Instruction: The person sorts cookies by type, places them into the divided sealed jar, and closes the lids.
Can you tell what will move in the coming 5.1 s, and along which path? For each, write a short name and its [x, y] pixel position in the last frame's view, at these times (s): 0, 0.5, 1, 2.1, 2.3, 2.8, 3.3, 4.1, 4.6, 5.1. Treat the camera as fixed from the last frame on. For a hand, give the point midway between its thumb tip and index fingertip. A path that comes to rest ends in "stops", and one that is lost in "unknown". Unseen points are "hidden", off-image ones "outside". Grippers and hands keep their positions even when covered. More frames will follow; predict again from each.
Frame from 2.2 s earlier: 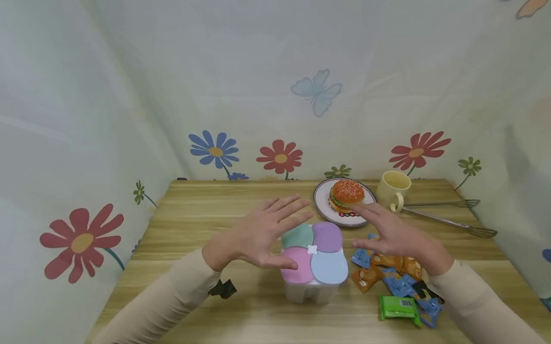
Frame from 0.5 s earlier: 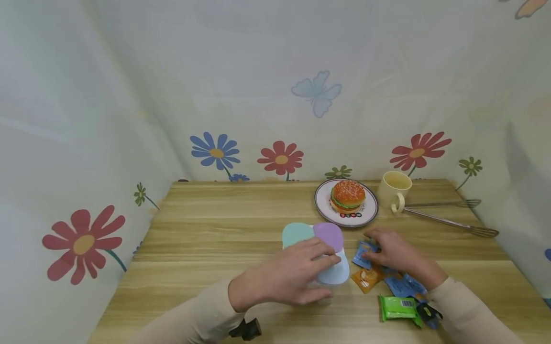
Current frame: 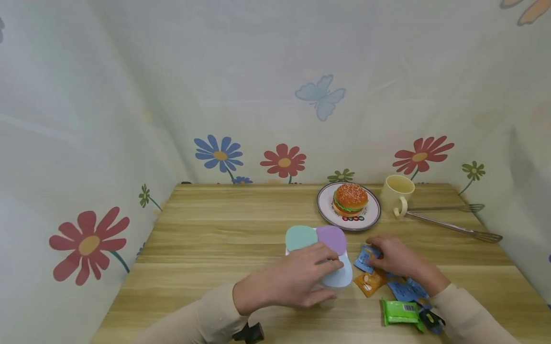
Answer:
light blue jar lid: [337, 272] [337, 273] [339, 272] [339, 270] [339, 270] [339, 270] [338, 266] [335, 261] [334, 256] [332, 254]
blue cookie packet: [365, 259] [365, 259] [367, 259] [372, 256] [374, 254] [375, 250] [374, 249] [369, 247] [367, 248] [364, 251]
left hand: [333, 279] [334, 280] [335, 279] [333, 277] [334, 276] [334, 274] [334, 268] [332, 260] [328, 257] [325, 255]
right hand: [358, 250] [357, 252] [359, 251] [366, 246] [369, 244] [372, 241] [372, 240] [368, 238] [366, 240] [362, 242]

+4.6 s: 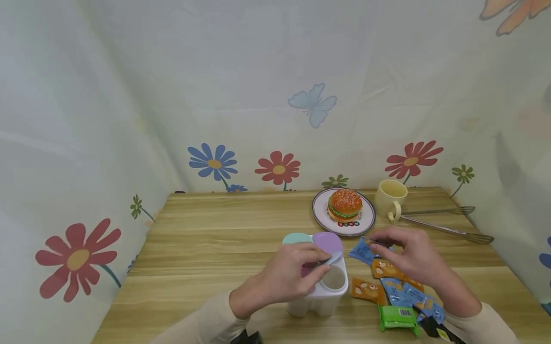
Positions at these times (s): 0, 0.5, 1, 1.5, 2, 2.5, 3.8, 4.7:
light blue jar lid: [331, 260] [329, 258] [325, 255] [324, 252] [322, 251] [322, 251] hidden [321, 251]
blue cookie packet: [363, 251] [361, 254] [353, 258] [338, 262] [333, 268] [331, 271] hidden hidden
left hand: [324, 262] [322, 260] [319, 258] [316, 255] stops
right hand: [362, 244] [358, 246] [352, 251] [340, 255] [334, 259] [331, 263] [329, 282] [344, 255]

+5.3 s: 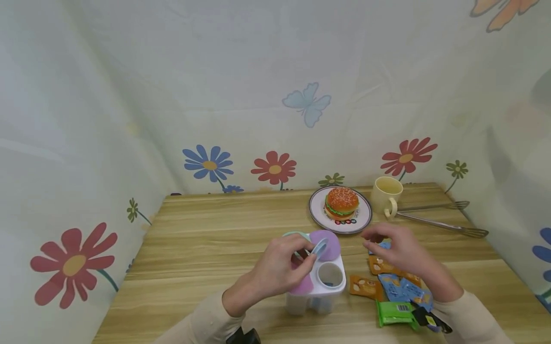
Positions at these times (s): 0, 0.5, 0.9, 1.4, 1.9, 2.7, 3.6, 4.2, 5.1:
right hand: [355, 240] [362, 235] [365, 235] [368, 234] [369, 235] [365, 241] [365, 244] [371, 242] [374, 243]

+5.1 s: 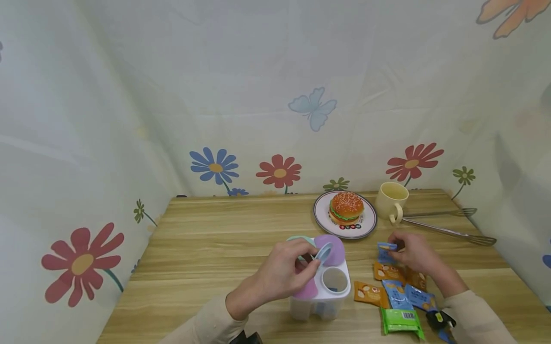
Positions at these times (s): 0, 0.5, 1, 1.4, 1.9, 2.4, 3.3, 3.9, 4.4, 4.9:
blue cookie packet: [387, 252] [385, 251] [382, 249] [379, 247] [375, 246] [370, 247] [359, 254] [345, 263] [339, 268] [337, 272]
right hand: [380, 248] [377, 247] [375, 244] [373, 242] [369, 241] [364, 242] [355, 250] [341, 258] [335, 262] [334, 267]

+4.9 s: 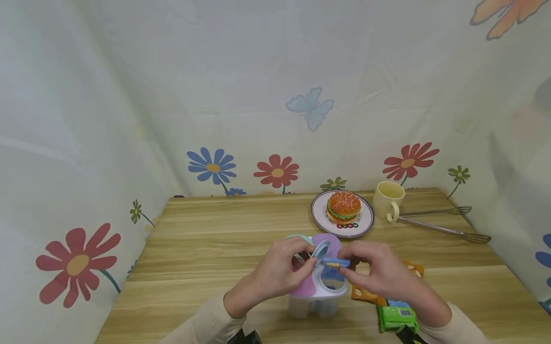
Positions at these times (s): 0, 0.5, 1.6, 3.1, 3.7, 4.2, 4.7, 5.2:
right hand: [331, 264] [332, 264] [357, 253] [378, 281] [379, 289] [378, 288] [379, 290] [381, 275]

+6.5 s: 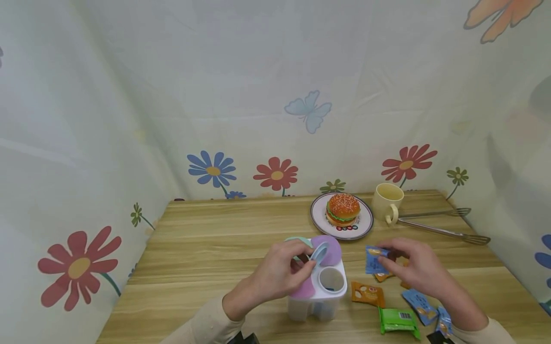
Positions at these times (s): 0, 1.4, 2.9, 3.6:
blue cookie packet: [377, 260] [348, 259] [330, 278] [329, 284]
right hand: [368, 253] [342, 254] [328, 265] [341, 258]

